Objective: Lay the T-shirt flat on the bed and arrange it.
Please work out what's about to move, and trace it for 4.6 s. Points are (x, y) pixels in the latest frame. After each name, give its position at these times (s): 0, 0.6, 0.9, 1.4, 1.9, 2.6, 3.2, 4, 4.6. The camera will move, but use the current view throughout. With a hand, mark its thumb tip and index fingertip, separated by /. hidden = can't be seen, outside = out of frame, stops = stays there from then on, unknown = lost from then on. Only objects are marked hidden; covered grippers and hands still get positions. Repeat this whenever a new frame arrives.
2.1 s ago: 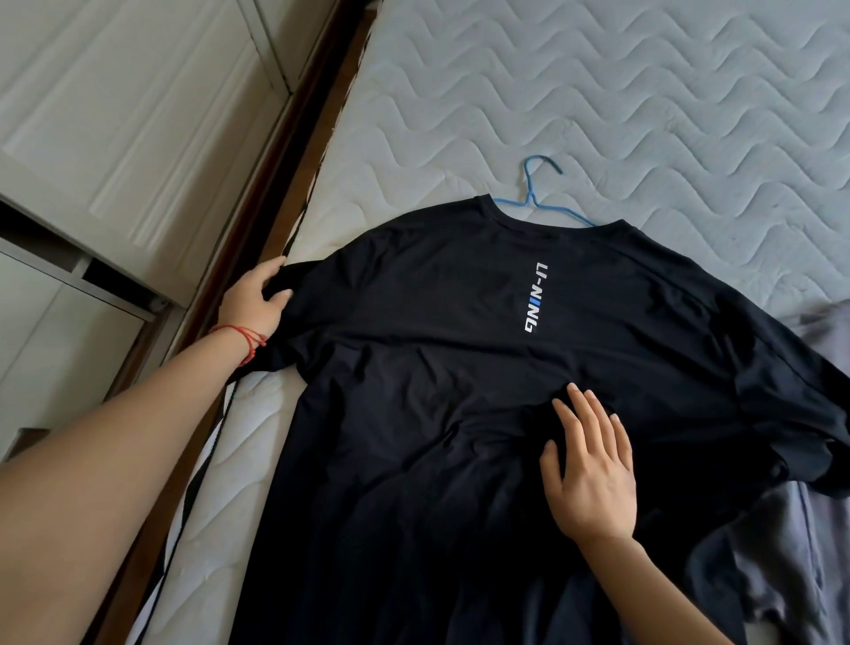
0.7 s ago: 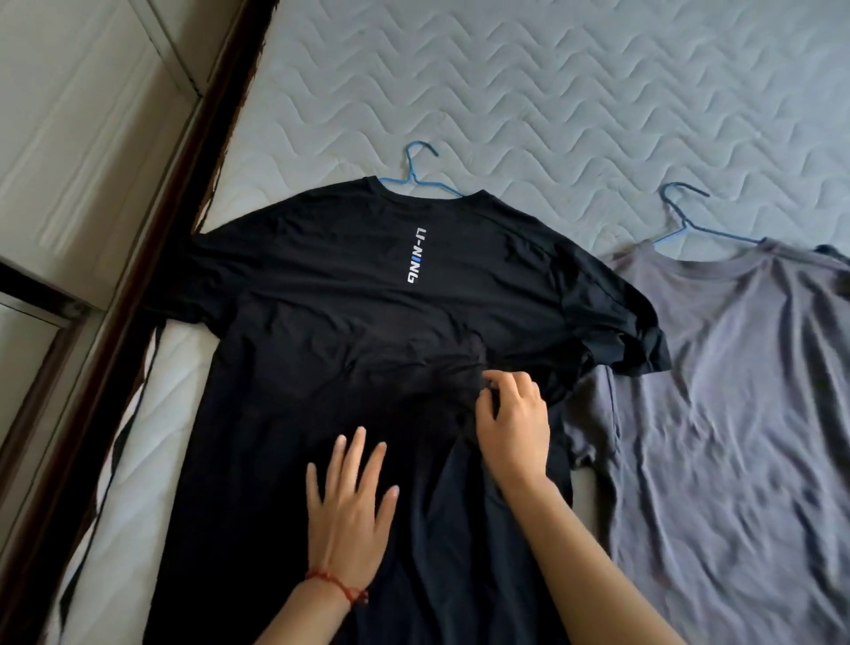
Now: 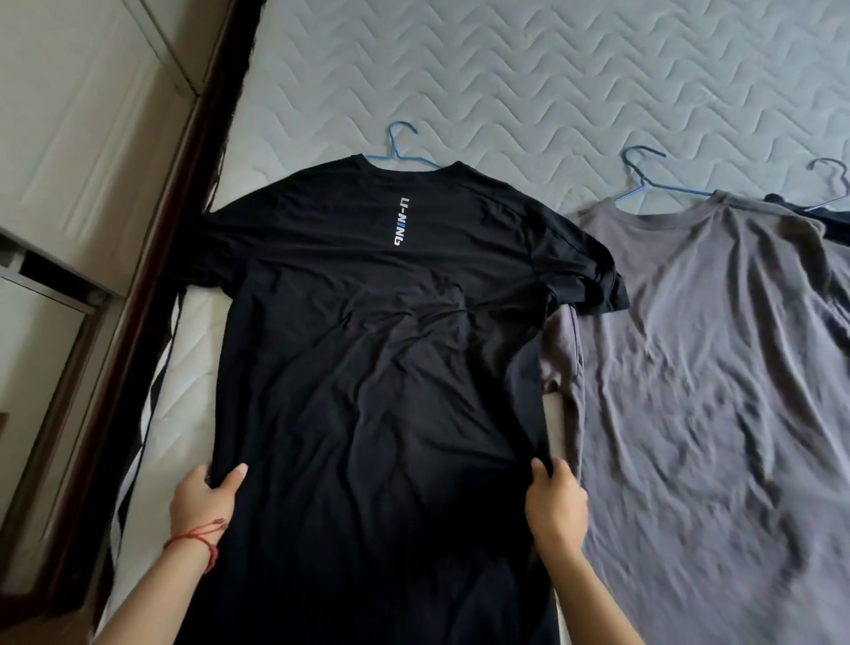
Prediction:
black T-shirt on blue hanger: (388, 386) (391, 388) (394, 391) (399, 380) (386, 381) (386, 381) (368, 365) (423, 352) (421, 356)
gray T-shirt on blue hanger: (717, 412) (717, 412) (717, 412) (717, 412) (717, 412) (717, 412) (717, 412) (646, 367) (647, 366)
left hand: (243, 465)/(229, 472) (234, 583)/(228, 570) (231, 604)/(221, 606) outside (324, 506)/(313, 462) (355, 200)/(345, 181) (347, 168)/(338, 175) (393, 170)/(390, 181) (391, 176)/(387, 190)
right hand: (544, 459)/(548, 466) (500, 587)/(510, 584) (514, 615)/(522, 619) outside (477, 450)/(489, 425) (474, 395)/(483, 379) (472, 407)/(481, 378) (604, 198)/(608, 214) (607, 211)/(605, 222)

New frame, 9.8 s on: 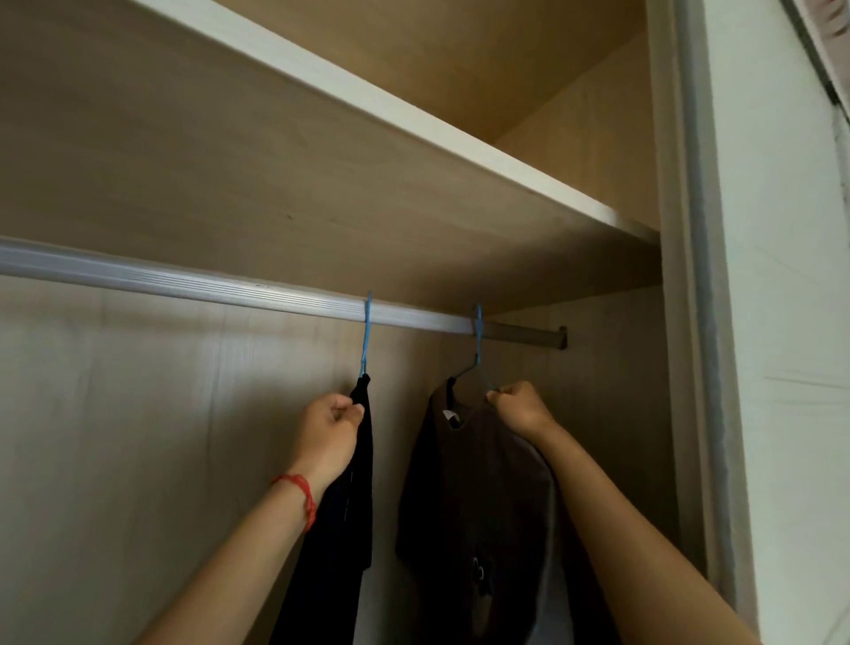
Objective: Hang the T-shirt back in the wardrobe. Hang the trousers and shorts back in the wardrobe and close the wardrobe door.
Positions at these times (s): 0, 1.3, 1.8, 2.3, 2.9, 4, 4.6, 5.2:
black T-shirt on blue hanger: (335, 545) outside outside outside hidden hidden hidden hidden
gray T-shirt on blue hanger: (485, 532) outside outside outside hidden hidden hidden hidden
left hand: (359, 402)/(364, 411) outside unknown
right hand: (488, 395)/(491, 412) outside outside unknown

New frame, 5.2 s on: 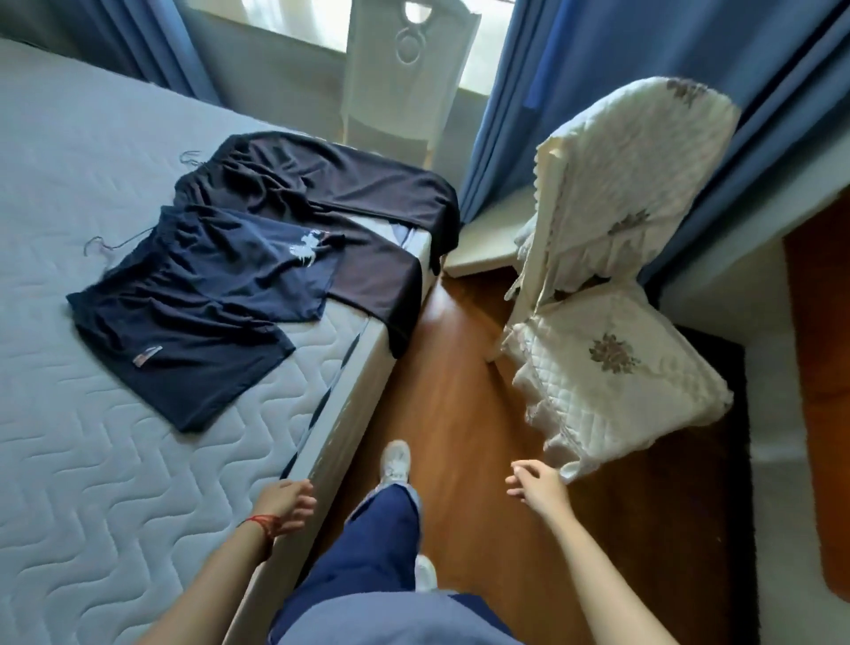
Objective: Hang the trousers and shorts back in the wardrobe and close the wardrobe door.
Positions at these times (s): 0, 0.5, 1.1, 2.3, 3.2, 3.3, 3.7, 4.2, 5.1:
navy shorts on purple hanger: (199, 299) (199, 299) (199, 299) (199, 299) (208, 291) (205, 284) (201, 265) (170, 207) (26, 173)
black trousers on purple hanger: (332, 199) (332, 199) (332, 199) (332, 199) (278, 200) (277, 199) (273, 180) (236, 126) outside
left hand: (306, 488)/(311, 492) (314, 305)/(316, 301) (289, 251)/(291, 245) (157, 216)/(164, 221) (136, 222)/(150, 225) (133, 220)/(145, 215) (119, 201)/(131, 193) (54, 140)/(67, 131) outside
right hand: (517, 472)/(508, 470) (468, 317)/(461, 314) (396, 184)/(391, 184) (206, 160)/(206, 164) (196, 171)/(205, 167) (198, 170)/(206, 170) (197, 142)/(202, 149) (155, 73)/(155, 77) outside

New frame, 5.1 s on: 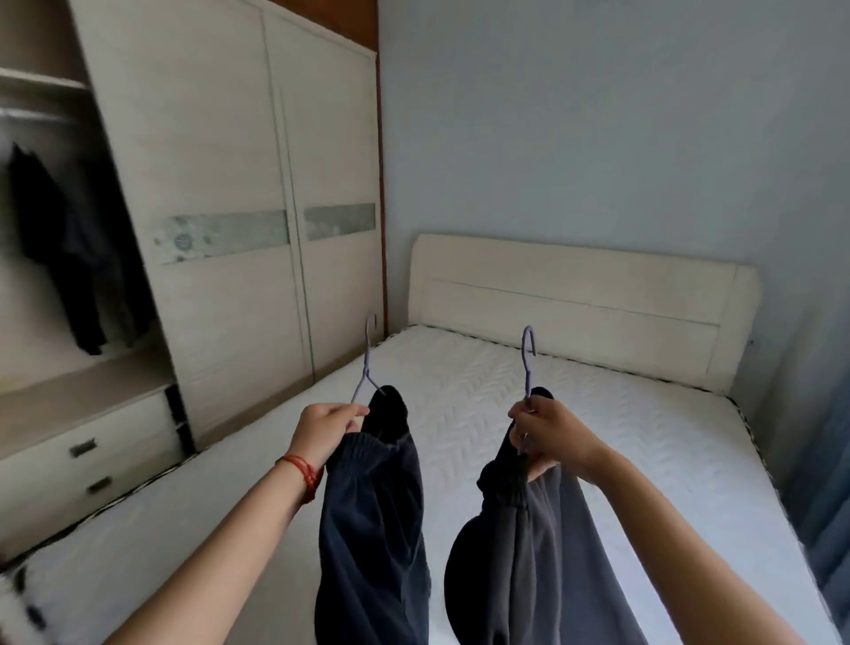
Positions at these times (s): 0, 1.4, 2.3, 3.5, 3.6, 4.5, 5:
navy shorts on purple hanger: (375, 532) outside outside outside outside outside outside
black trousers on purple hanger: (538, 552) outside outside outside outside outside outside
left hand: (356, 405)/(371, 411) outside outside outside outside outside outside
right hand: (518, 420)/(506, 421) outside outside outside outside outside outside

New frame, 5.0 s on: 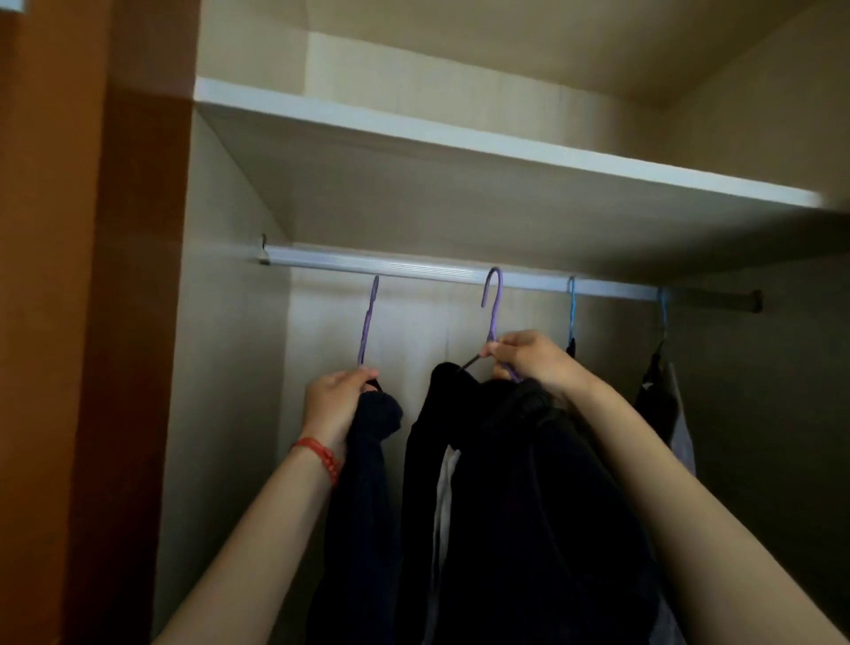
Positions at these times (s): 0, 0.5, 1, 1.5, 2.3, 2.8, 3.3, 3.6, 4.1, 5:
black T-shirt on blue hanger: (571, 350) (571, 350) (571, 350) (571, 350) (571, 350) (571, 350) (571, 350) (571, 350) (571, 350) (611, 474)
navy shorts on purple hanger: (359, 525) (342, 432) (334, 440) (335, 451) (337, 485) (334, 478) (328, 486) (337, 489) (339, 490) (337, 442)
black trousers on purple hanger: (525, 525) (472, 432) (469, 432) (467, 447) (476, 480) (464, 475) (469, 478) (468, 485) (459, 486) (487, 489)
left hand: (378, 370)/(376, 380) (372, 296)/(370, 298) (361, 324)/(360, 327) (357, 332)/(356, 335) (330, 356)/(306, 369) (314, 346)/(296, 360) (314, 351)/(298, 366) (327, 357)/(310, 372) (336, 366)/(309, 369) (503, 365)/(488, 359)
right hand: (489, 343)/(481, 358) (466, 294)/(458, 297) (461, 296)/(456, 299) (462, 316)/(459, 328) (498, 365)/(510, 376) (486, 365)/(492, 373) (503, 368)/(507, 374) (492, 366)/(492, 372) (481, 363)/(482, 378) (607, 376)/(605, 378)

